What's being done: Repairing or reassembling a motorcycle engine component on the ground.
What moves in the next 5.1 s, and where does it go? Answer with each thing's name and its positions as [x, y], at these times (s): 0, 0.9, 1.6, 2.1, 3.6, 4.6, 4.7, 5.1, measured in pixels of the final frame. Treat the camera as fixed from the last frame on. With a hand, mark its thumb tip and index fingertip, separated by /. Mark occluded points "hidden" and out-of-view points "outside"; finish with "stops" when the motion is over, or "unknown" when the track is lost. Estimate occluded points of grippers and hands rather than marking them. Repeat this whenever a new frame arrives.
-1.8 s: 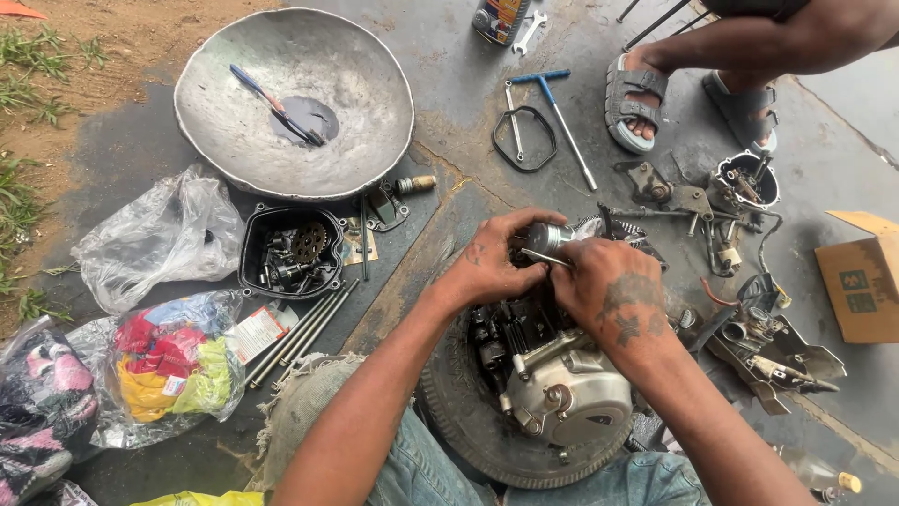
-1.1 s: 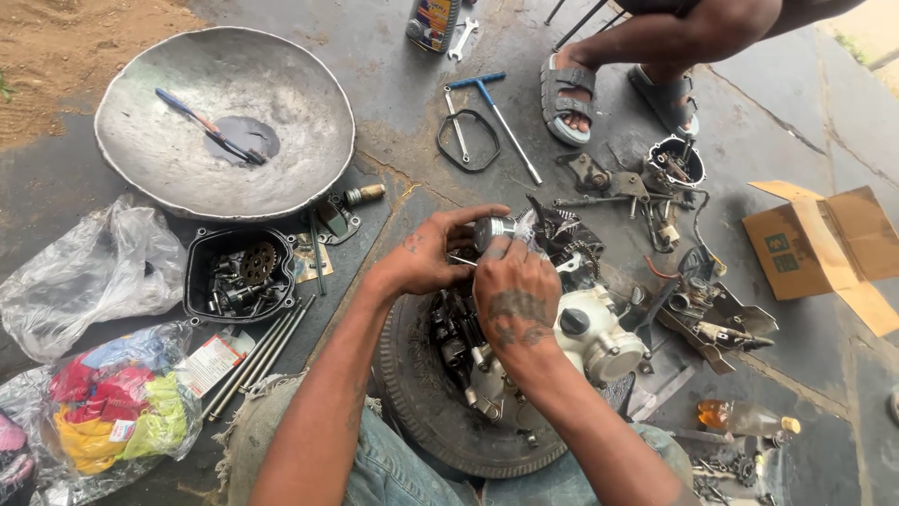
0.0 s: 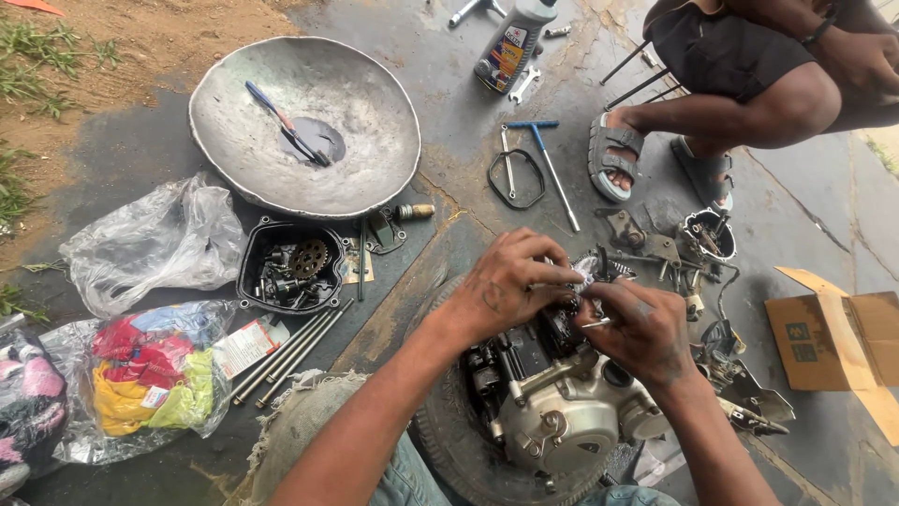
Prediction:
small red-handled screwdriver: [598, 323] [572, 319] [564, 315] [562, 308] [572, 312] [568, 324] stops
left hand: [568, 300]/[577, 282] [559, 310]/[572, 260] [555, 297]/[565, 251] stops
right hand: [584, 305]/[584, 292] [574, 322]/[573, 297] [569, 316]/[558, 290] [573, 307]/[562, 284] [579, 301]/[576, 292] [571, 314]/[569, 295] stops

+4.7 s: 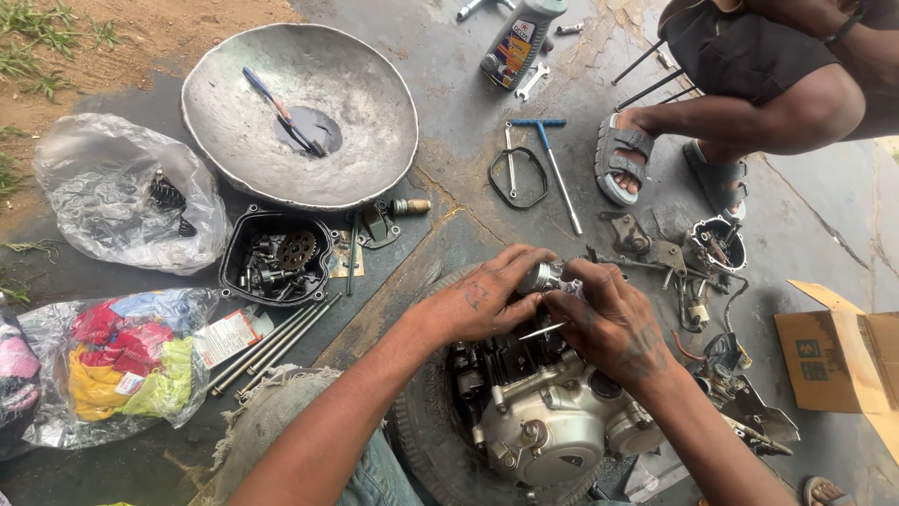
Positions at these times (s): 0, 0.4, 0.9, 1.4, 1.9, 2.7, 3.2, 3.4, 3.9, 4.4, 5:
small red-handled screwdriver: [551, 327] [549, 324] [552, 319] [557, 320] [576, 306] [587, 321] [575, 335] [575, 341] [566, 336] [558, 326] [577, 312]
left hand: [540, 302]/[553, 254] [541, 299]/[552, 252] [538, 307]/[553, 252] [542, 300]/[555, 279] [541, 296]/[550, 253] [562, 290]/[553, 283] [562, 286]/[553, 281] [552, 283]/[552, 277] [541, 313]/[556, 261] [539, 301]/[555, 258] [544, 299]/[548, 256]
right hand: [553, 316]/[553, 300] [553, 317]/[550, 297] [559, 317]/[548, 294] [571, 316]/[550, 297] [559, 294]/[565, 276] [571, 297]/[582, 280] [570, 309]/[567, 289] [569, 313]/[569, 296] [554, 317]/[553, 299] [549, 316]/[545, 299] [554, 303]/[579, 286]

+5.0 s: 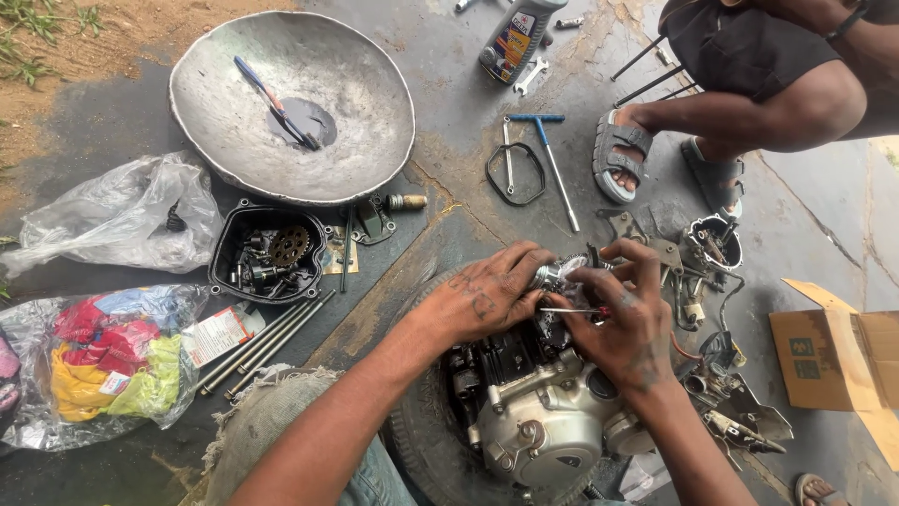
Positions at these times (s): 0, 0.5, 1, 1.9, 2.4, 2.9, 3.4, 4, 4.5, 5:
small red-handled screwdriver: [576, 311] [536, 386] [560, 324] [567, 316] [566, 316] [564, 311] [556, 303] [551, 299] [548, 296] hidden
right hand: [554, 302]/[578, 285] [515, 409]/[534, 360] [549, 363]/[561, 333] [578, 353]/[574, 317] [581, 353]/[573, 319] [577, 350]/[566, 318] [571, 344]/[557, 307] [572, 321]/[553, 304] [575, 309]/[551, 293] [564, 292]/[548, 280]

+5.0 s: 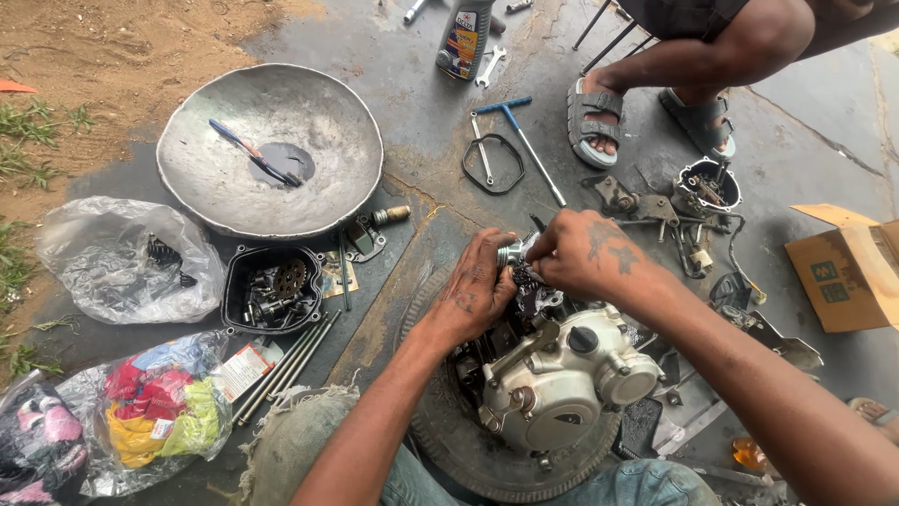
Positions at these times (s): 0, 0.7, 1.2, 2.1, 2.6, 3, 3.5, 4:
right hand: [539, 263]/[524, 255] [543, 273]/[530, 265] [559, 328]/[530, 276] [554, 296]/[521, 274] [531, 269]/[516, 262] [523, 268]/[516, 254] [551, 320]/[540, 290] [554, 313]/[535, 284]

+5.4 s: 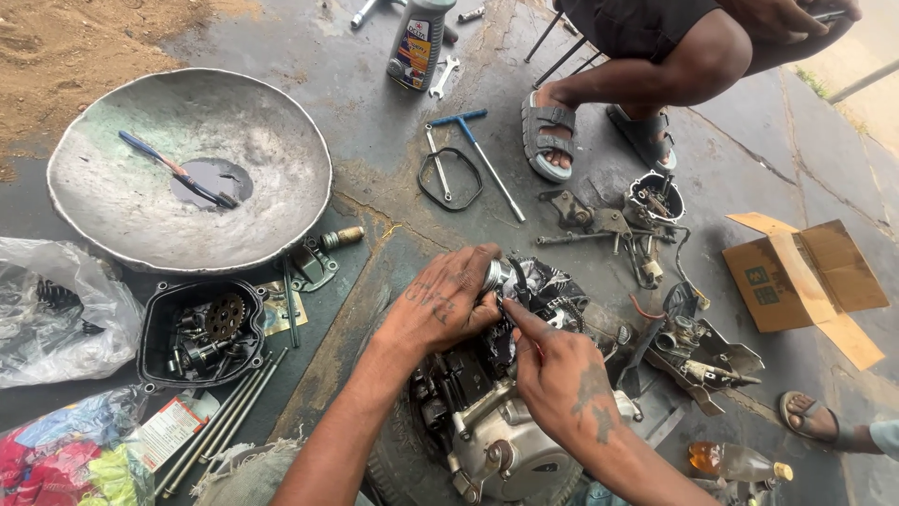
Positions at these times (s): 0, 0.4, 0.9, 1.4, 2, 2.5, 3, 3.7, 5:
silver engine piston: [497, 274] [500, 272] [500, 273] [475, 283] [470, 281] [468, 287] [463, 287] stops
small red-handled screwdriver: [501, 301] [512, 318] [499, 305] [481, 310] hidden hidden hidden [480, 322] [487, 316]
left hand: [491, 297]/[490, 252] [493, 290]/[490, 247] [487, 297]/[486, 257] [475, 309]/[465, 263] [476, 311]/[462, 260] [466, 312]/[456, 266] [478, 313]/[451, 267] [467, 315]/[455, 265] [469, 329]/[461, 265]
right hand: [515, 337]/[505, 303] [512, 335]/[511, 298] [509, 336]/[510, 304] [497, 326]/[489, 313] [495, 326]/[481, 318] [455, 322]/[484, 307] [482, 306]/[497, 290] [495, 339]/[491, 319] [500, 332]/[498, 312]

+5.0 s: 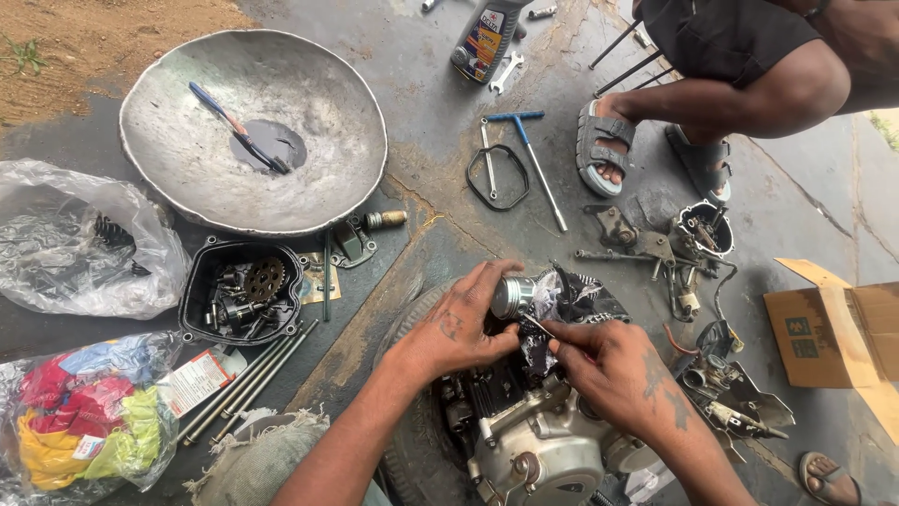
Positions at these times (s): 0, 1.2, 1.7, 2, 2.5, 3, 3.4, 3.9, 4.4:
small red-handled screwdriver: [538, 325] [540, 325] [517, 390] [504, 375] [510, 352] [513, 348] [515, 353] [520, 342] [507, 344]
left hand: [516, 335]/[518, 267] [515, 319]/[530, 267] [517, 331]/[539, 276] [520, 332]/[550, 280] [534, 333]/[552, 277] [534, 337]/[551, 282] [534, 318]/[550, 277] [521, 321]/[549, 278] [519, 323]/[546, 283]
right hand: [551, 344]/[549, 323] [549, 343]/[547, 322] [520, 428]/[518, 393] [496, 371]/[509, 342] [503, 357]/[526, 333] [506, 359]/[521, 334] [506, 366]/[527, 337] [505, 360]/[524, 338] [497, 356]/[511, 333]

